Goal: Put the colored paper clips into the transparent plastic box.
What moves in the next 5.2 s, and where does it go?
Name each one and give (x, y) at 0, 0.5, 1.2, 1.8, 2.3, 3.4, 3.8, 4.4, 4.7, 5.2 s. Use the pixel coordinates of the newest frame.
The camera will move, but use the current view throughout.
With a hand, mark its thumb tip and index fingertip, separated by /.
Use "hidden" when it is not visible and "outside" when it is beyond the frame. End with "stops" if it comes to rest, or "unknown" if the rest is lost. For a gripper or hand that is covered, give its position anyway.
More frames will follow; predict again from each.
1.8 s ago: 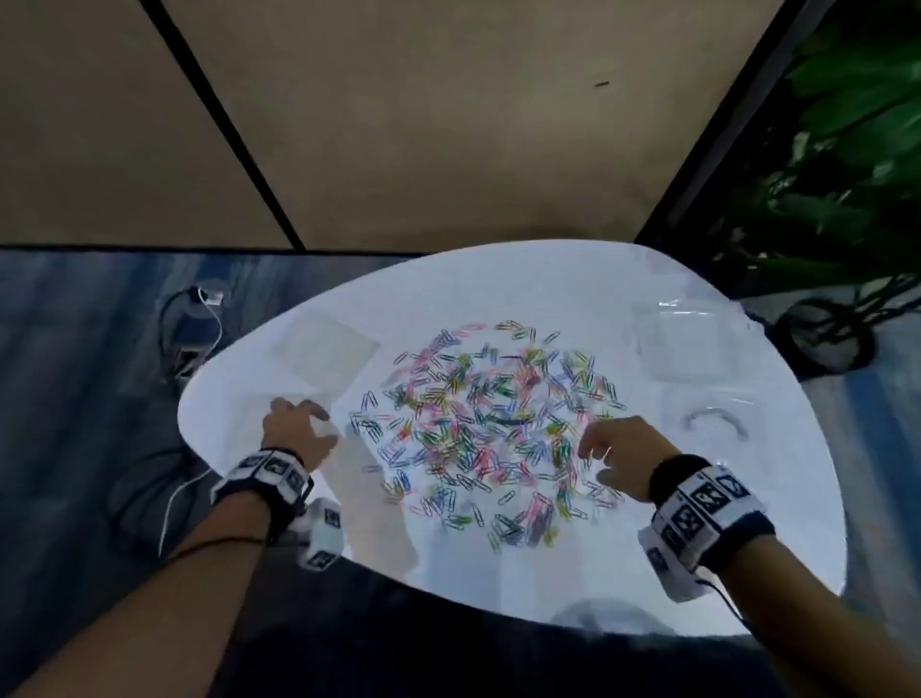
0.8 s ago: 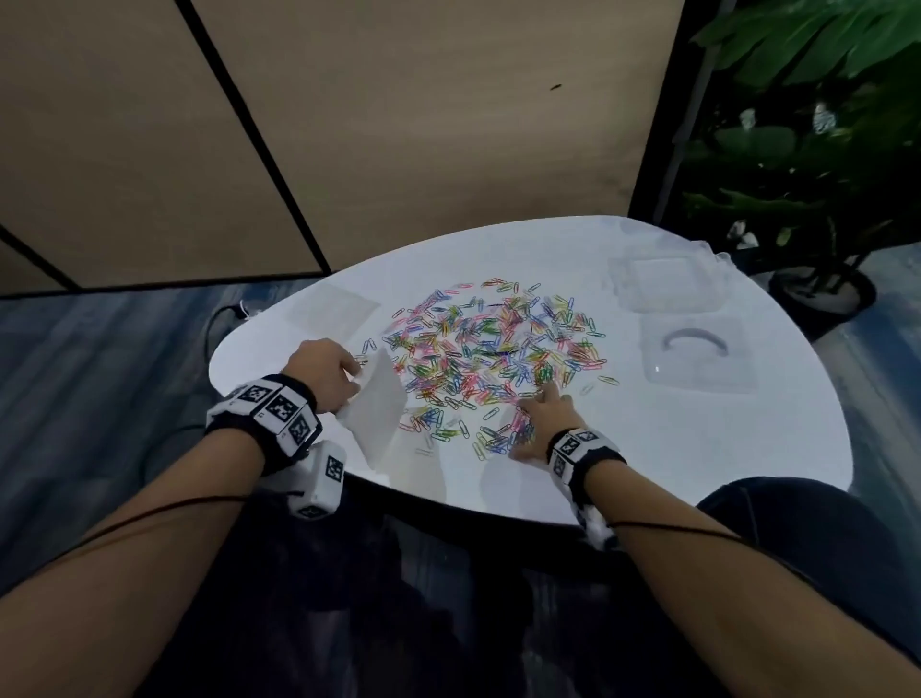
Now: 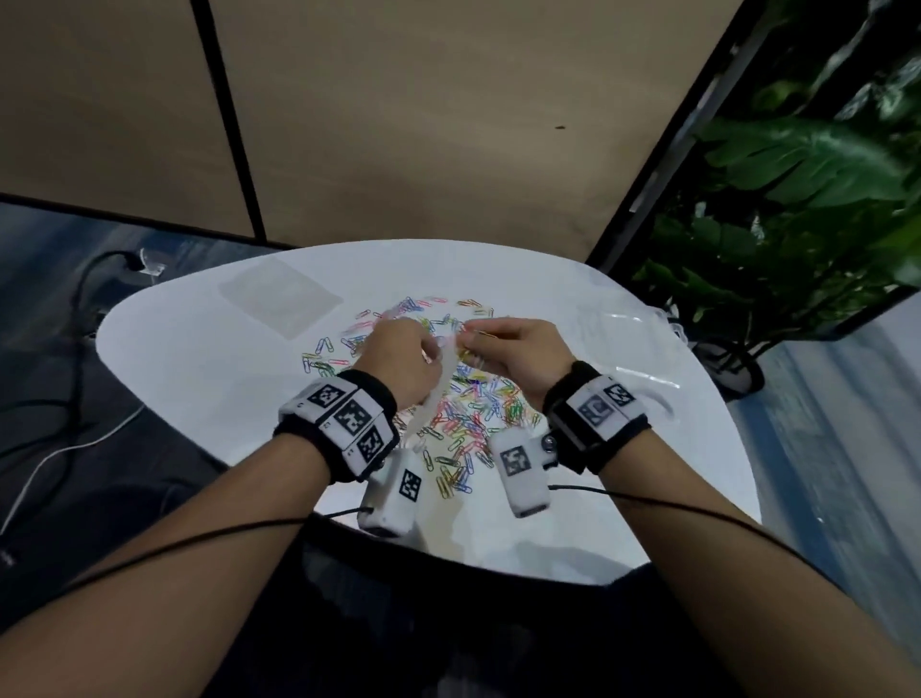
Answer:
small clear plastic bag: (436, 380) (483, 369) (490, 389) (476, 362) (459, 359) (487, 418) (479, 404) (393, 364) (314, 387) (351, 404)
left hand: (437, 357)/(439, 359) (480, 340)/(482, 339) (472, 370)/(473, 343) (460, 353)/(463, 363) (453, 319)/(455, 331) (490, 375)/(494, 378) (472, 363)/(480, 365) (367, 330)/(381, 332) (302, 351)/(313, 352) (348, 378)/(357, 386)
right hand: (462, 342)/(465, 333) (496, 337)/(486, 352) (505, 389)/(496, 375) (535, 326)/(526, 327) (502, 449)/(523, 396) (493, 391)/(492, 386) (512, 374)/(489, 367) (532, 471)/(566, 451) (466, 471)/(482, 425) (485, 430)/(486, 442)

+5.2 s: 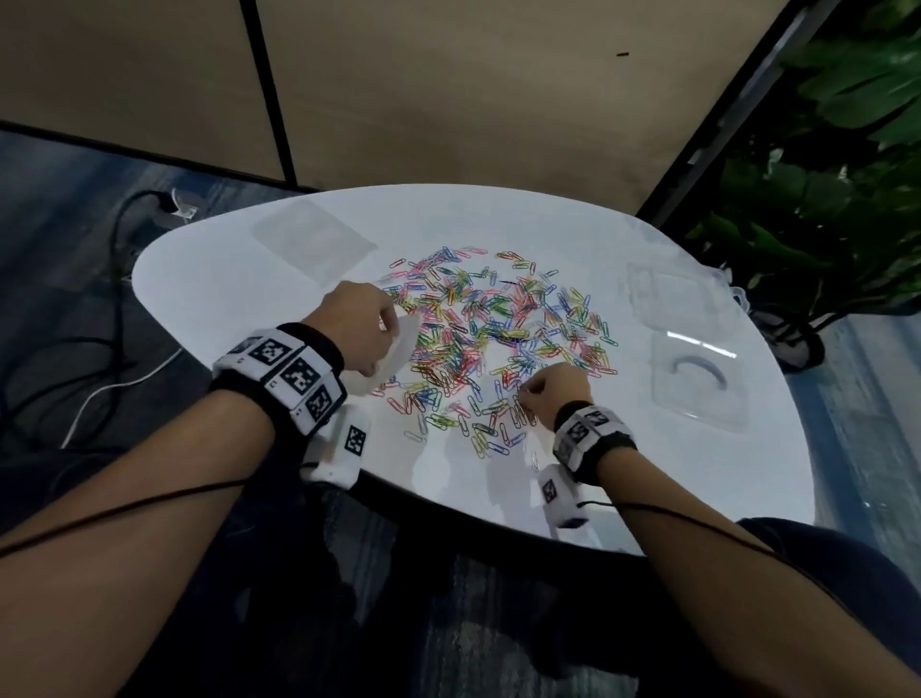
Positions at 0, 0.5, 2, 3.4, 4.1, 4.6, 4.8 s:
small clear plastic bag: (390, 354) (410, 369) (380, 353) (389, 348) (368, 348) (382, 347) (404, 347)
left hand: (385, 327)/(395, 336) (413, 331)/(418, 325) (362, 318)/(381, 320) (374, 313)/(390, 312) (347, 321)/(367, 314) (365, 320)/(383, 309) (382, 329)/(393, 332)
right hand: (523, 390)/(523, 402) (437, 340)/(437, 341) (471, 441)/(512, 386) (463, 333)/(463, 321) (455, 385)/(452, 349) (481, 347)/(482, 342) (454, 306)/(454, 296)

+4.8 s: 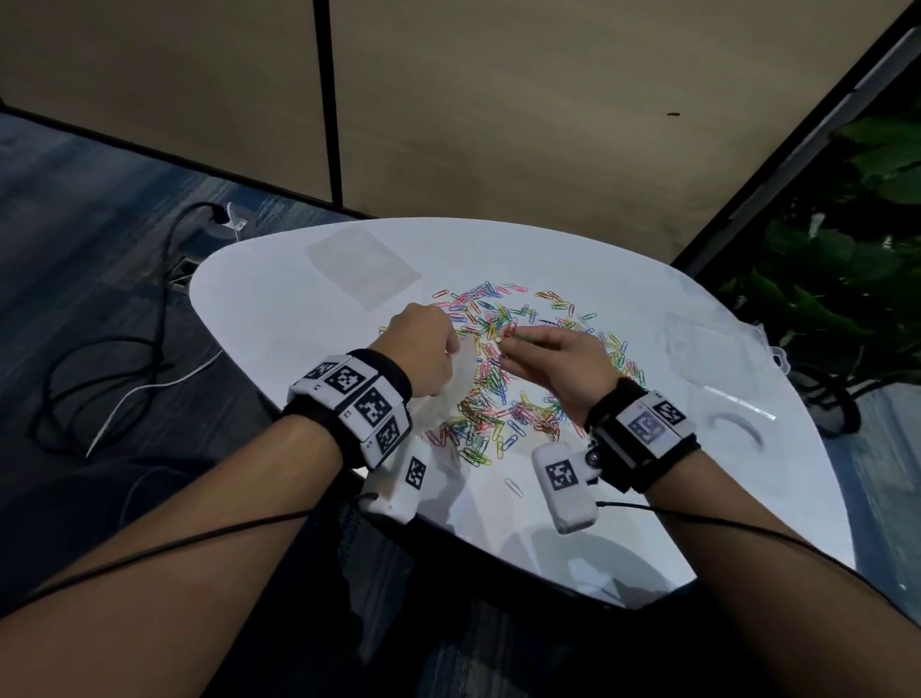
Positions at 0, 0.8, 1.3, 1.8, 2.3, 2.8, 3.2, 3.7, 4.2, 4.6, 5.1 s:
small clear plastic bag: (452, 381) (459, 388) (450, 386) (454, 387) (469, 403) (463, 408) (405, 357) (368, 373) (382, 372) (389, 378) (367, 385)
left hand: (432, 361)/(443, 364) (446, 359)/(458, 355) (433, 362)/(452, 354) (441, 358)/(456, 353) (468, 371)/(479, 366) (463, 369)/(480, 362) (374, 314)/(396, 313) (350, 345)/(369, 340) (367, 349)/(385, 346) (376, 343)/(393, 345) (353, 338)/(373, 334)
right hand: (507, 346)/(506, 335) (566, 396)/(563, 381) (535, 441)/(573, 395) (567, 402)/(562, 402) (493, 390)/(489, 378) (497, 377)/(480, 366) (534, 517)/(575, 483) (450, 452)/(473, 405) (491, 410)/(491, 421) (412, 345)/(411, 346) (392, 354)/(381, 347)

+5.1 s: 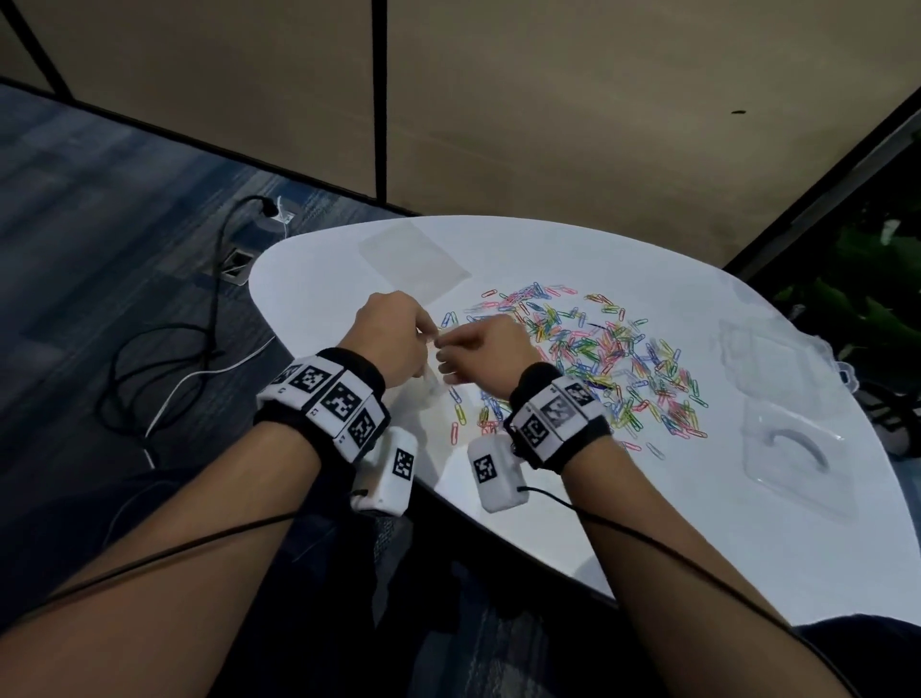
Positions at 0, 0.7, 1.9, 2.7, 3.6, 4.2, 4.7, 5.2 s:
small clear plastic bag: (424, 384) (385, 338) (402, 375) (406, 351) (421, 356) (418, 370) (418, 377) (426, 354)
left hand: (413, 337)/(432, 334) (360, 306)/(379, 304) (390, 331)/(413, 335) (380, 340)/(399, 324) (398, 337)/(416, 335) (409, 326)/(425, 327) (414, 328)/(433, 333) (401, 322)/(421, 322)
right hand: (450, 355)/(439, 347) (434, 373)/(431, 341) (419, 341)/(404, 350) (494, 422)/(475, 386) (473, 304)/(477, 296) (430, 345)/(434, 343) (436, 355)/(423, 367) (465, 421)/(460, 388)

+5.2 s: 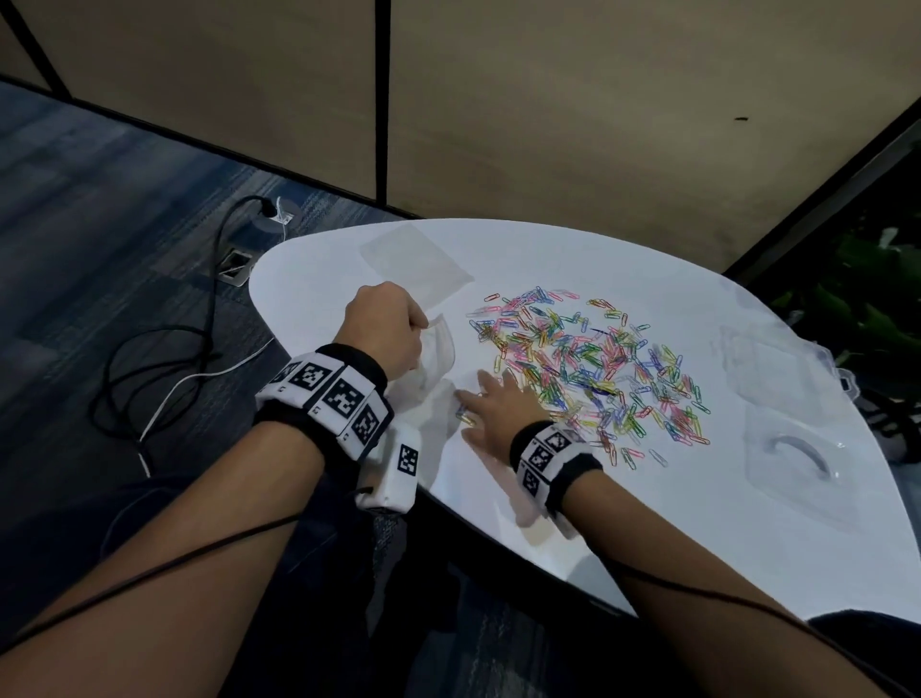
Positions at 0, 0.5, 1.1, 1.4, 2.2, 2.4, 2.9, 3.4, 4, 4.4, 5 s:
small clear plastic bag: (430, 360) (434, 364) (429, 386) (429, 381) (445, 367) (448, 367) (449, 369) (440, 391) (448, 370) (449, 370) (451, 380)
left hand: (405, 327)/(426, 326) (407, 348)/(425, 340) (421, 345)/(437, 346) (423, 352)/(436, 343) (423, 343)/(437, 342) (424, 345)/(441, 343) (425, 347)/(443, 345) (434, 349)/(453, 350) (423, 346)/(444, 342) (425, 345)/(446, 342) (438, 343)/(452, 338)
right hand: (468, 426)/(463, 393) (527, 394)/(519, 393) (437, 363)/(429, 354) (456, 368)/(423, 371) (541, 444)/(516, 402) (535, 421)/(521, 415) (523, 360)/(519, 349) (449, 376)/(441, 387) (546, 419)/(538, 377) (542, 383)/(536, 384) (466, 346)/(467, 340)

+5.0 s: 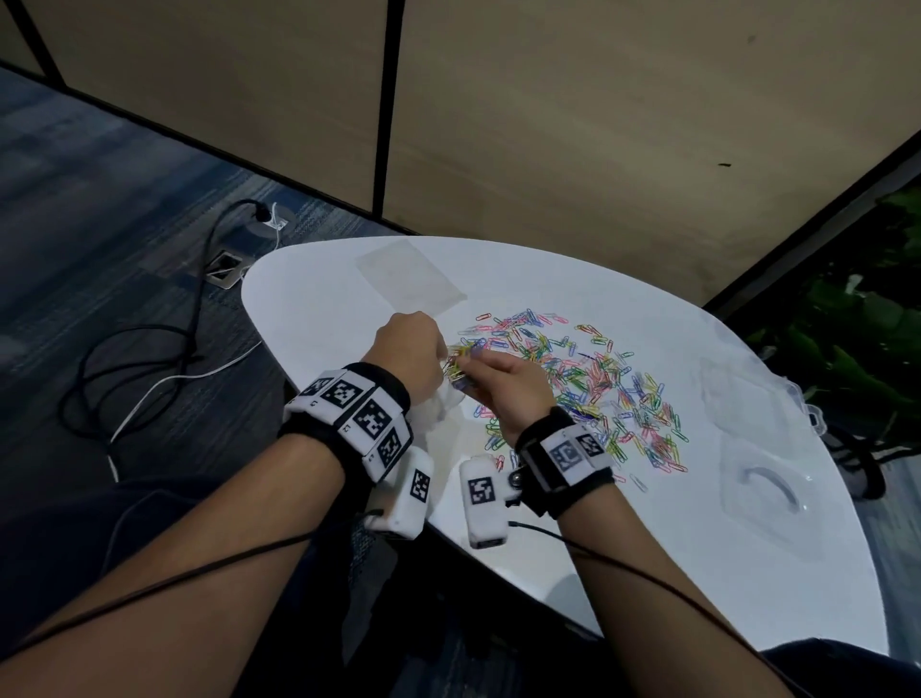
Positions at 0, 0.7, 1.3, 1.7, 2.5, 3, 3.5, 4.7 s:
small clear plastic bag: (443, 397) (432, 400) (445, 378) (448, 379) (451, 381) (453, 381) (460, 389) (462, 387)
right hand: (459, 364)/(460, 358) (458, 382)/(431, 374) (523, 419)/(509, 409) (532, 402)/(531, 393) (523, 362)/(503, 351) (517, 456)/(504, 427) (545, 407)/(543, 402) (501, 488)/(477, 440)

